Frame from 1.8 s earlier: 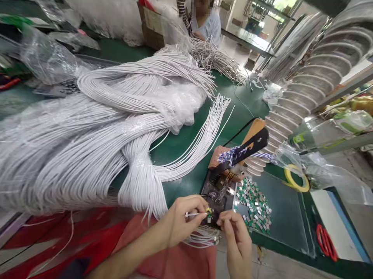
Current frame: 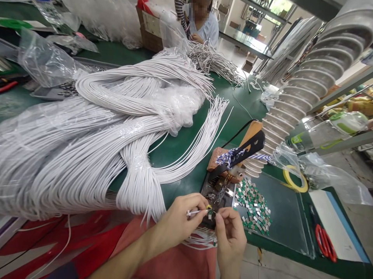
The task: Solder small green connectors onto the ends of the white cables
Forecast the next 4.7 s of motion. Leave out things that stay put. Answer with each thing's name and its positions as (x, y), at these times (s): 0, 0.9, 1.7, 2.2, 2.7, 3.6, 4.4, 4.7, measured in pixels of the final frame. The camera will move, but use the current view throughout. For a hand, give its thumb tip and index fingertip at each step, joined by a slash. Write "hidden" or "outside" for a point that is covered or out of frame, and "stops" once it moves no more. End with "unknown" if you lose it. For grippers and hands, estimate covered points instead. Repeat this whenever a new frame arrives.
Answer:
white cable: (195, 212) (198, 214) (196, 213) (197, 213) (196, 212) (194, 212) (193, 253) hidden
small green connector: (210, 213) (212, 212) (211, 211) (211, 213) (212, 207) (209, 209) (206, 251) hidden
left hand: (205, 210)/(203, 219) (206, 212)/(208, 222) (206, 211)/(202, 221) (208, 208)/(204, 221) (207, 207)/(203, 219) (204, 207)/(200, 219) (204, 246)/(204, 263) (206, 246)/(209, 265)
right hand: (219, 216)/(219, 221) (216, 216)/(215, 208) (215, 219)/(211, 221) (215, 217)/(212, 220) (216, 215)/(215, 220) (214, 216)/(215, 221) (214, 251)/(215, 248) (214, 251)/(209, 249)

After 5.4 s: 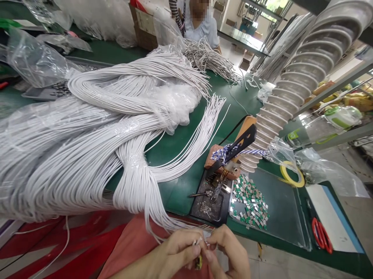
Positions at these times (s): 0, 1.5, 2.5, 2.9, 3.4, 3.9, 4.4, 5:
white cable: (198, 243) (202, 219) (201, 226) (200, 222) stops
small yellow-tipped holder tool: (199, 262) (192, 229) (192, 233) (192, 231) stops
left hand: (203, 246)/(202, 270) (207, 217)/(197, 228) (205, 226)/(198, 233) (205, 223)/(197, 230) (205, 222)/(198, 229) (207, 224)/(198, 231) stops
right hand: (208, 250)/(206, 247) (208, 222)/(205, 227) (209, 226)/(206, 235) (208, 223)/(205, 233) stops

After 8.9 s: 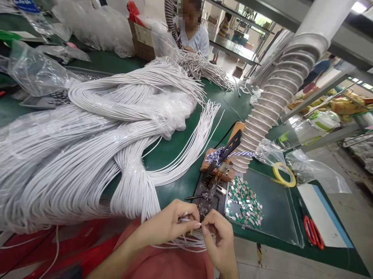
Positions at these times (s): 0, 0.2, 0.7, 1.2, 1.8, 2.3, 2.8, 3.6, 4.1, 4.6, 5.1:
white cable: (199, 223) (199, 224) (197, 222) (195, 221) (182, 220) (184, 223) (185, 223) (187, 222) (189, 224) (190, 217) (189, 216)
small green connector: hidden hidden hidden hidden hidden hidden hidden hidden (240, 203) (204, 215) (202, 215)
small yellow-tipped holder tool: (191, 232) (190, 232) (188, 231) (186, 230) (193, 229) (200, 224) (200, 223) (201, 221) (200, 220) (201, 211) (201, 210)
right hand: (203, 226)/(203, 235) (204, 226)/(203, 235) (203, 224)/(203, 233) (200, 225)/(198, 229) (232, 194)/(231, 197) (232, 194)/(232, 188) (232, 193)/(231, 199) (239, 197)/(236, 195) (239, 205)/(239, 205) (205, 220)/(204, 216) (204, 220)/(203, 219)

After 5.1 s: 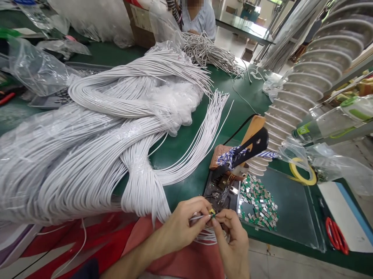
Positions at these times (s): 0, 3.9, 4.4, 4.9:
small green connector: (213, 216) (213, 225) stops
small yellow-tipped holder tool: (212, 212) (212, 219) stops

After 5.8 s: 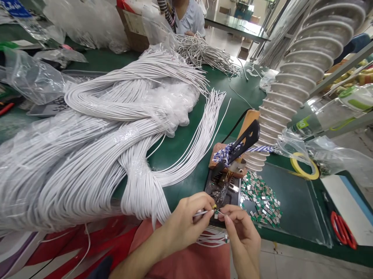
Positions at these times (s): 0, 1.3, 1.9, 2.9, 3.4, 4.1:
small green connector: (217, 214) (214, 214) (213, 207) (217, 212) (217, 208) (215, 208)
small yellow-tipped holder tool: (215, 207) (212, 208) (209, 202) (214, 210) (214, 206) (213, 206)
right hand: (227, 217)/(225, 225) (219, 218)/(222, 225) (219, 216)/(218, 216) (222, 215)/(225, 215) (221, 215)/(219, 220) (220, 215)/(217, 220)

